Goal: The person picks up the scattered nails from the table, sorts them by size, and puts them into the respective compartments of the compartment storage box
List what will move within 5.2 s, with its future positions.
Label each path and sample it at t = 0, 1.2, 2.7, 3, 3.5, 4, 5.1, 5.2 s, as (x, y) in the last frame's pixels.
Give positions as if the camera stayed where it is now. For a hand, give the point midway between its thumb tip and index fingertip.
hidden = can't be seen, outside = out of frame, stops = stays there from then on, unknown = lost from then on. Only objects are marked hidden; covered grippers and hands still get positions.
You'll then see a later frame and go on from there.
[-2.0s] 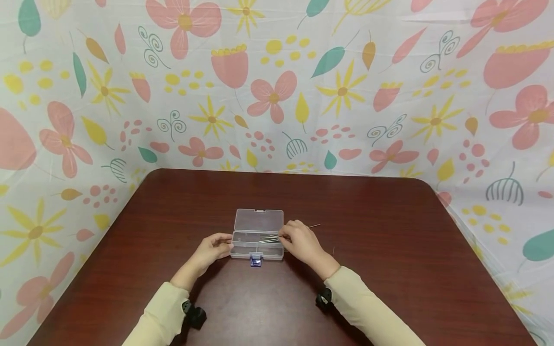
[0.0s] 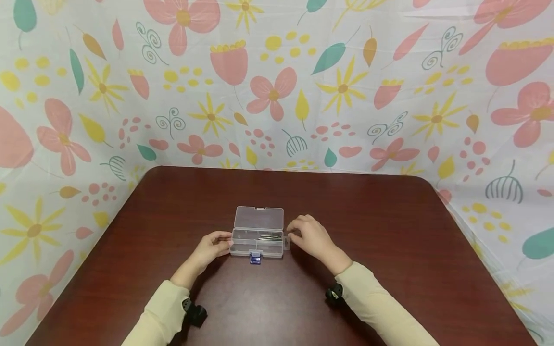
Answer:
long steel nail: hidden (306, 240) (305, 241) (304, 237) (297, 231) (289, 230) (269, 231) (268, 231)
right hand: (298, 234) (318, 244) (323, 245) (320, 241) (311, 235) (303, 233) (283, 231) (282, 230)

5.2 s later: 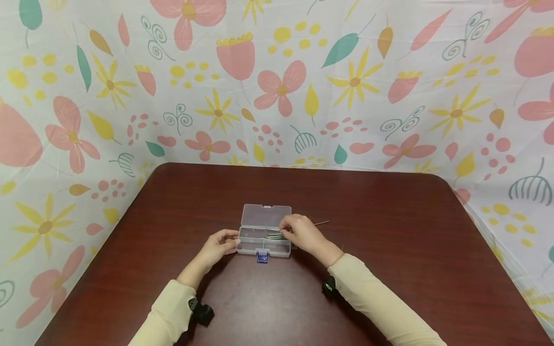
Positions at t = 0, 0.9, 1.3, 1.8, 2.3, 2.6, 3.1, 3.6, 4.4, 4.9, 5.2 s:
short thin nail: hidden hidden hidden hidden (328, 247) (330, 249) (332, 250) (329, 248) (308, 239) (288, 240) (281, 241)
right hand: (290, 230) (308, 233) (323, 235) (333, 238) (337, 248) (340, 252) (342, 251) (342, 250) (322, 239) (302, 240) (296, 241)

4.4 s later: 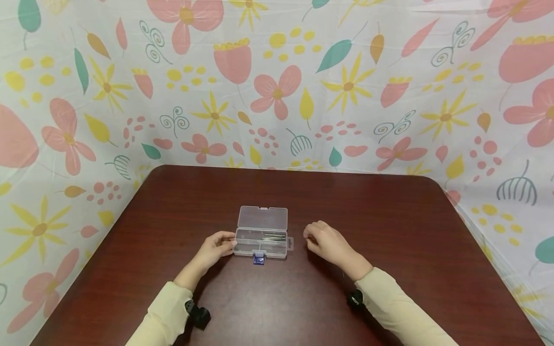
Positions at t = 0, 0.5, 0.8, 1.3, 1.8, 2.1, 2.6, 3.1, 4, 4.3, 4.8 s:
short thin nail: (304, 239) (285, 241) (278, 241) (276, 246) hidden hidden hidden hidden hidden hidden hidden
right hand: (318, 239) (298, 241) (292, 242) (287, 246) (292, 246) (303, 245) (321, 246) (330, 255) (335, 258) stops

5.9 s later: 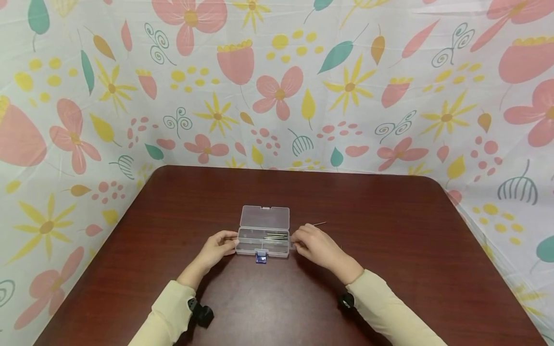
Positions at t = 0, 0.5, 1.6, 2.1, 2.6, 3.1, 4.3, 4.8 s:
short thin nail: (292, 244) (279, 244) hidden hidden hidden hidden hidden hidden
short thin nail: hidden (340, 250) (340, 250) (340, 250) (340, 250) (340, 250) (335, 243) (319, 235)
right hand: (303, 243) (290, 244) (304, 243) (328, 249) (344, 248) (349, 249) (347, 242) (333, 237)

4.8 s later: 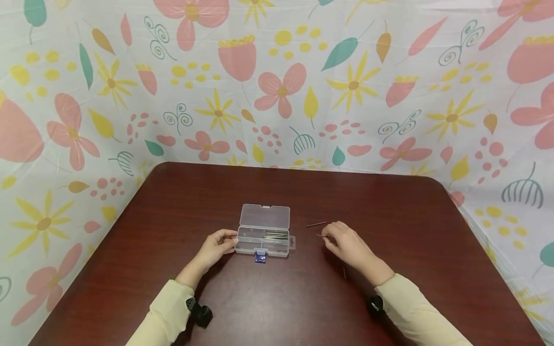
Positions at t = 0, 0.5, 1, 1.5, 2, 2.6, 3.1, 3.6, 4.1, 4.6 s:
short thin nail: (319, 235) (299, 237) (284, 240) (281, 243) hidden hidden hidden hidden hidden hidden
right hand: (334, 238) (313, 238) (298, 240) (295, 242) (294, 246) (317, 252) (337, 259) (354, 271) (361, 273) (362, 273)

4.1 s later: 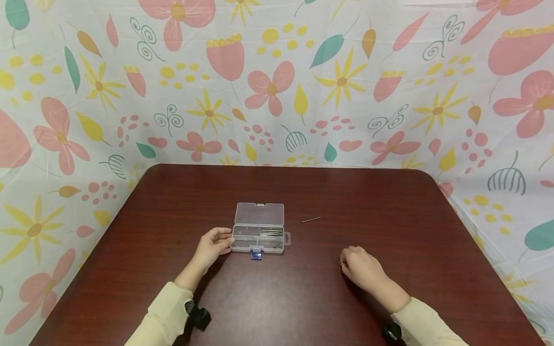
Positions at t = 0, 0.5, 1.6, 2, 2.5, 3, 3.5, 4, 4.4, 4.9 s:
short thin nail: (341, 265) (340, 265) (314, 244) (293, 237) (278, 239) (277, 241) hidden hidden hidden hidden
right hand: (354, 265) (355, 266) (326, 243) (306, 237) (290, 238) (288, 240) (296, 234) (311, 222) (318, 221) (322, 223)

